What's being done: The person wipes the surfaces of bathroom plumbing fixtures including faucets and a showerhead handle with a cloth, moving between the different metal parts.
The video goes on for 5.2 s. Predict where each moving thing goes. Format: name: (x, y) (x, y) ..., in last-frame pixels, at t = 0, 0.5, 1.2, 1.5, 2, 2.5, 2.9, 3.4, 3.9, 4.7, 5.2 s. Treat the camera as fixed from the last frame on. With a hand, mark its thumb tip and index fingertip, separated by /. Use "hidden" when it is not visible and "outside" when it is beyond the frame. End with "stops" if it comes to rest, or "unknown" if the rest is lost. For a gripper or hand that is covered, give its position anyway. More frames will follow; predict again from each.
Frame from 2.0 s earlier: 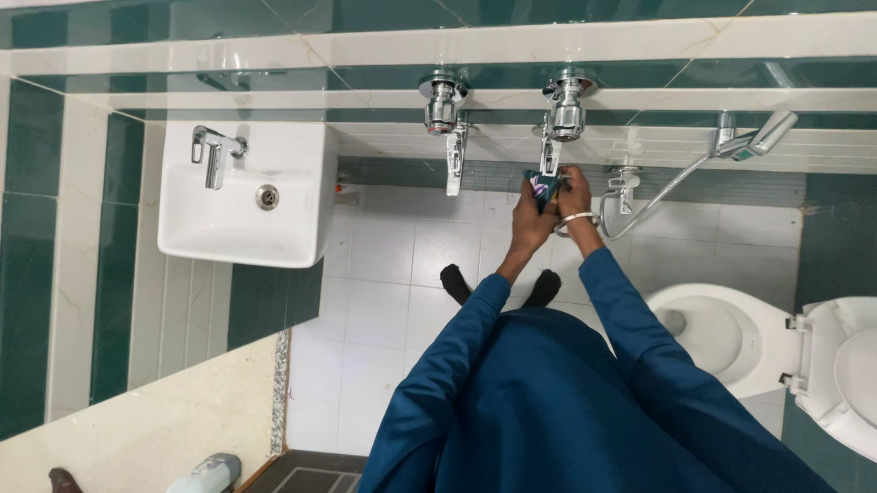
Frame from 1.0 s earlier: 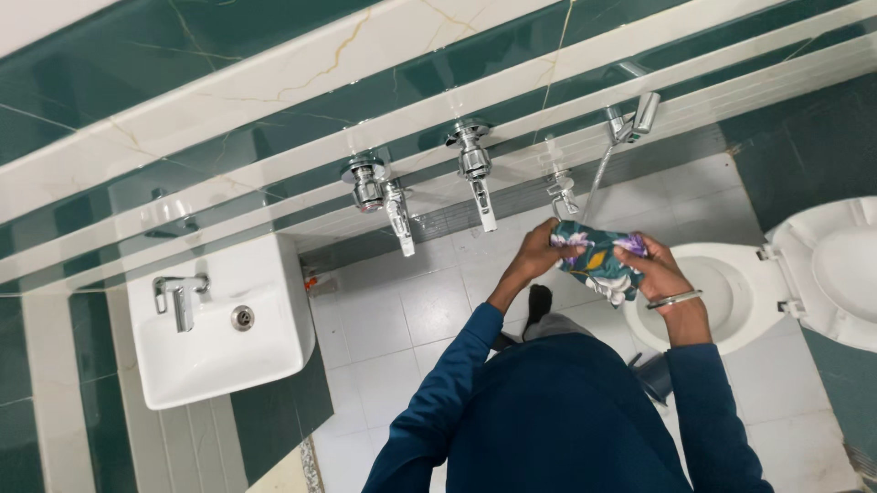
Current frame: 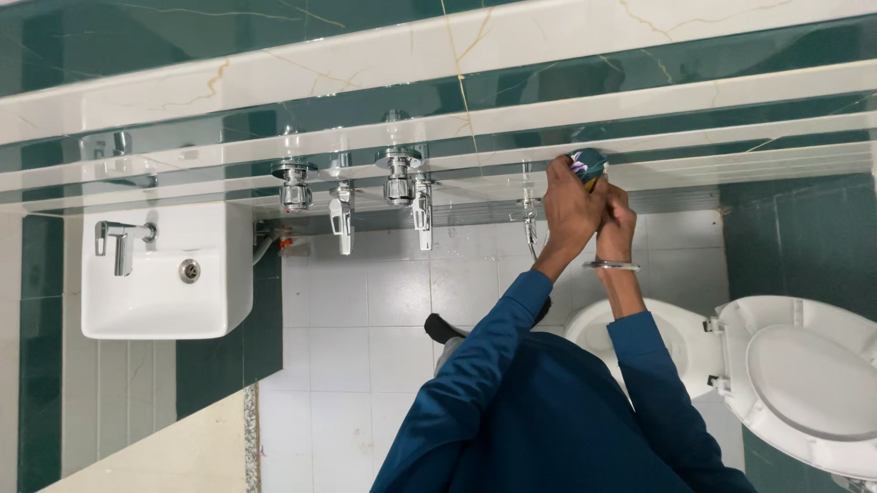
teal floral cloth: (588, 166) (598, 164) (607, 168) (573, 183) (624, 201) (600, 211) (606, 197) (595, 196) (600, 203) (559, 297) (554, 322)
chrome sprayer with flexible hose: (532, 249) (532, 249) (532, 249) (532, 249) (532, 249) (532, 249) (532, 249) (532, 249) (550, 241) (580, 229) (561, 247)
left hand: (605, 176)/(572, 159) (614, 172)/(575, 172) (620, 177)/(607, 158) (628, 201)/(637, 181) (644, 239)/(624, 210) (603, 230)/(581, 204) (581, 215)/(560, 206) (578, 213)/(580, 178) (581, 228)/(573, 201) (585, 260)/(570, 247) (562, 266)/(557, 269)
right hand: (602, 193)/(595, 183) (601, 188)/(592, 181) (610, 184)/(617, 156) (614, 186)/(611, 181) (631, 208)/(642, 201) (603, 214)/(608, 206) (599, 213)/(627, 194) (580, 195)/(606, 171) (586, 210)/(606, 189) (541, 308)/(544, 287) (550, 325)/(554, 312)

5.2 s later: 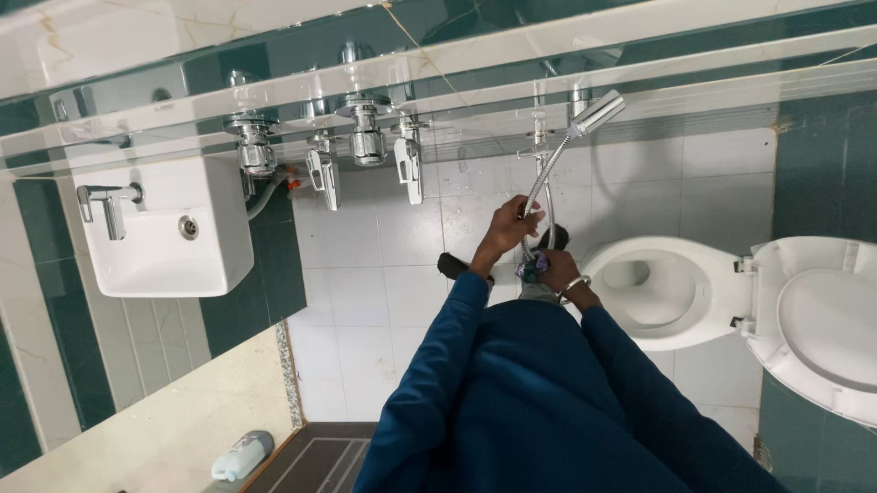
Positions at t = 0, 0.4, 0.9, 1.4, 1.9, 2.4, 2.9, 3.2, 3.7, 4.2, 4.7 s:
teal floral cloth: (533, 267) (533, 236) (527, 229) (544, 250) (449, 235) (417, 254) (277, 253) (216, 217) (200, 158) (224, 137) (202, 146)
chrome sprayer with flexible hose: (536, 188) (521, 177) (496, 169) (478, 170) (535, 144) stops
left hand: (538, 208)/(534, 211) (532, 217)/(519, 225) (521, 198)/(520, 194) (492, 202)/(490, 211) (414, 203)/(447, 210) (397, 262)/(409, 248) (260, 257)/(259, 248) (188, 219)/(192, 219) (175, 168)/(202, 153) (190, 134)/(250, 129) (165, 182)/(113, 154)
right hand: (529, 271)/(534, 257) (522, 247)/(529, 240) (525, 235)/(531, 226) (536, 258)/(545, 245) (422, 247)/(428, 224) (399, 229)/(409, 224) (267, 238)/(286, 219) (221, 225)/(231, 190) (197, 137)/(204, 138) (209, 132)/(243, 127) (263, 137)/(272, 142)

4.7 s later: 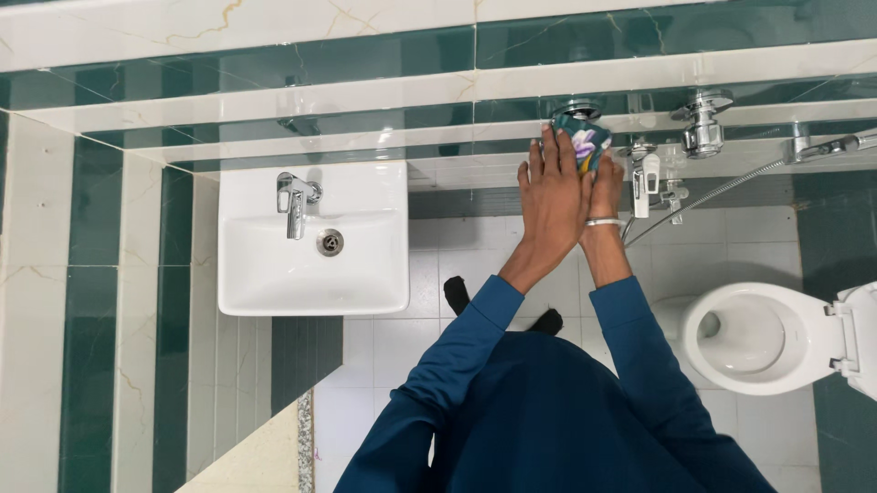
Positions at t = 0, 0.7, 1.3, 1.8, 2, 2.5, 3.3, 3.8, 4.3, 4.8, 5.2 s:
teal floral cloth: (581, 140) (577, 125) (576, 129) (583, 140) (584, 132) (578, 138) (566, 200) (548, 179) (554, 190) (548, 164) (552, 195)
left hand: (589, 165)/(559, 127) (602, 143)/(568, 130) (555, 157)/(559, 142) (586, 165)/(565, 134) (580, 143)/(554, 124) (596, 169)/(587, 133) (557, 200)/(530, 190) (535, 200)/(517, 176) (550, 190)/(533, 181) (552, 184)/(540, 175) (547, 211)/(544, 203)
right hand: (612, 143)/(595, 151) (613, 119)/(584, 143) (555, 140)/(595, 125) (615, 130)/(623, 131) (588, 136)/(599, 124) (606, 144)/(584, 175) (575, 181)/(577, 183) (546, 182)/(567, 183) (561, 178)/(573, 184) (563, 162)/(568, 164) (559, 190)/(574, 190)

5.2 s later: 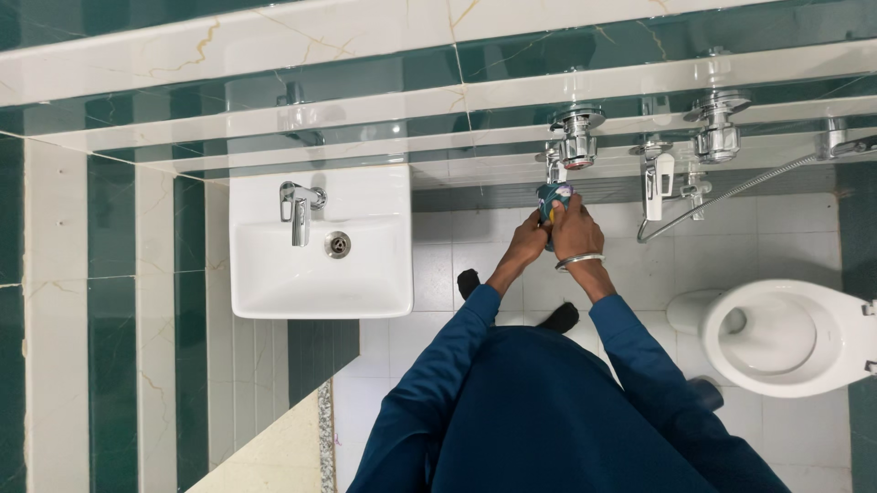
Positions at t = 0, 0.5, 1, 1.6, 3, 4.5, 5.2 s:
teal floral cloth: (552, 204) (547, 166) (559, 247) (575, 219) (562, 201) (507, 276) (355, 321)
left hand: (548, 220)/(546, 210) (553, 187)/(543, 167) (562, 267)/(552, 257) (564, 225)/(548, 225) (542, 210)/(543, 198) (480, 261)/(499, 266) (322, 319)/(311, 300)
right hand: (558, 201)/(574, 199) (557, 162)/(568, 173) (562, 241)/(568, 244) (570, 199)/(582, 196) (566, 191)/(561, 181) (507, 268)/(503, 255) (375, 318)/(371, 295)

